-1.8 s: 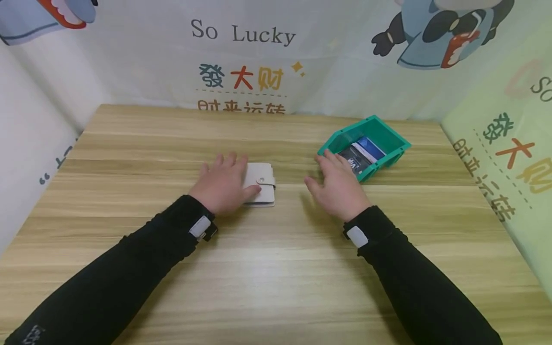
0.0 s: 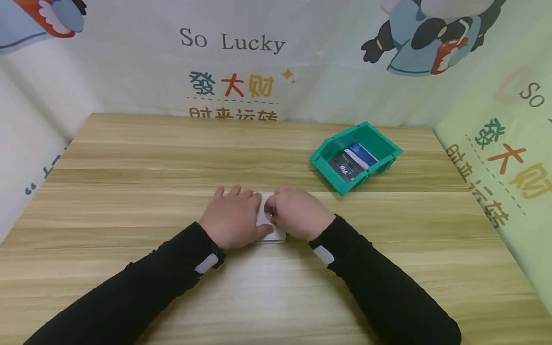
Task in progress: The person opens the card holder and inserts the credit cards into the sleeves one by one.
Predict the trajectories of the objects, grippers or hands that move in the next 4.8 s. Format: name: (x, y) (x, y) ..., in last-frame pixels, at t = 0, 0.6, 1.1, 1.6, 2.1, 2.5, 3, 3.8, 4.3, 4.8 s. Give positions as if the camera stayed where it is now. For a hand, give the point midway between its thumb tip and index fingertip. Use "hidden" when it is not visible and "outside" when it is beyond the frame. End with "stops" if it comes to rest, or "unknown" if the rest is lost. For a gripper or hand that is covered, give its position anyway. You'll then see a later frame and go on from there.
white card holder: (266, 217) (266, 217) (271, 216) (277, 217) (275, 219) (270, 218) (257, 215) (258, 216) stops
left hand: (261, 210) (261, 211) (264, 217) (277, 221) (277, 217) (264, 209) (233, 200) (254, 211) (264, 213) (264, 213)
right hand: (264, 213) (267, 213) (274, 212) (284, 213) (284, 213) (282, 212) (279, 209) stops

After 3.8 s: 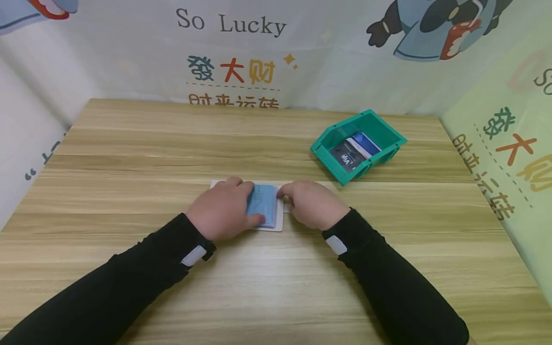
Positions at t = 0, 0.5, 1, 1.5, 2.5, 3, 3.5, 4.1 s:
left hand: (253, 201) (263, 203) (263, 203) (264, 201) (240, 185) (227, 184) (232, 192) (261, 201)

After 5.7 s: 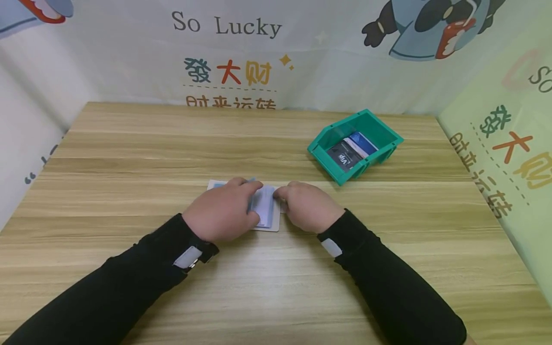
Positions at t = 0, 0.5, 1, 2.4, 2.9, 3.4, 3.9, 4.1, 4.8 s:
left hand: (252, 197) (234, 190) (226, 191) (257, 203) (260, 205) (261, 203) (260, 204) (260, 204) (264, 201)

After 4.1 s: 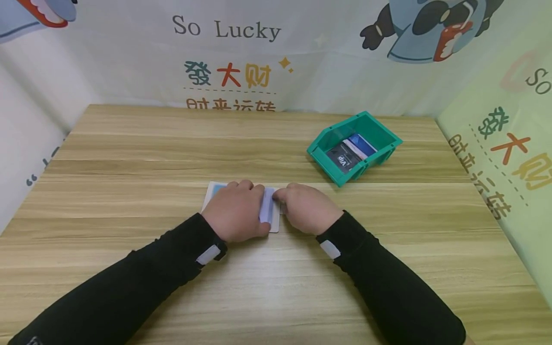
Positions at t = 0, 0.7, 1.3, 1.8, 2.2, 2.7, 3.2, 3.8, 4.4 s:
white card holder: (261, 208) (261, 208) (259, 208) (251, 208) (243, 207) (244, 207) (254, 208) stops
black VIP card: (343, 158) (343, 158) (343, 158) (343, 158) (343, 158) (343, 158) (343, 158) (332, 154) (333, 152)
left hand: (260, 205) (264, 202) (263, 201) (247, 191) (225, 191) (223, 200) (237, 207) stops
right hand: (272, 200) (273, 201) (274, 202) (272, 201) (273, 201) (277, 194) (333, 152) (333, 161) (333, 156)

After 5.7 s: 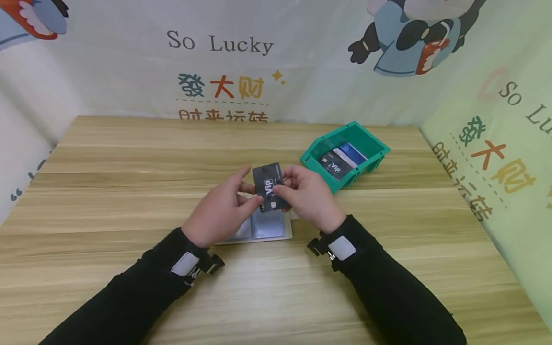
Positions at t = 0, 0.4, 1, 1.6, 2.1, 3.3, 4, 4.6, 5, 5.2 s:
black VIP card: (270, 187) (263, 195) (243, 204) (241, 213) (242, 214) (248, 214) (258, 215) (264, 214) stops
left hand: (252, 182) (251, 183) (235, 187) (235, 196) (237, 198) (242, 198) (243, 200) (249, 200) stops
right hand: (269, 182) (262, 189) (268, 209) (269, 214) (269, 214) (268, 215) (269, 218) (268, 216) stops

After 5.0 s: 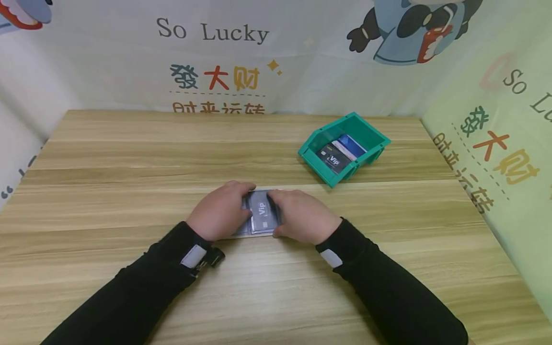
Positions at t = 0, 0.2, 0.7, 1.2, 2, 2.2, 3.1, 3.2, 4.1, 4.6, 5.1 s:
black VIP card: (262, 210) (263, 210) (262, 209) (262, 209) (270, 204) (269, 203) (257, 206) (252, 207) (246, 207) stops
left hand: (248, 196) (248, 196) (248, 198) (245, 198) (241, 210) (241, 209) (243, 206) (243, 207) (233, 196) (235, 200) (237, 206)
right hand: (264, 211) (262, 208) (259, 206) (260, 205) (268, 197) (262, 198) (243, 213) (242, 214) (244, 225) (244, 228) (264, 198)

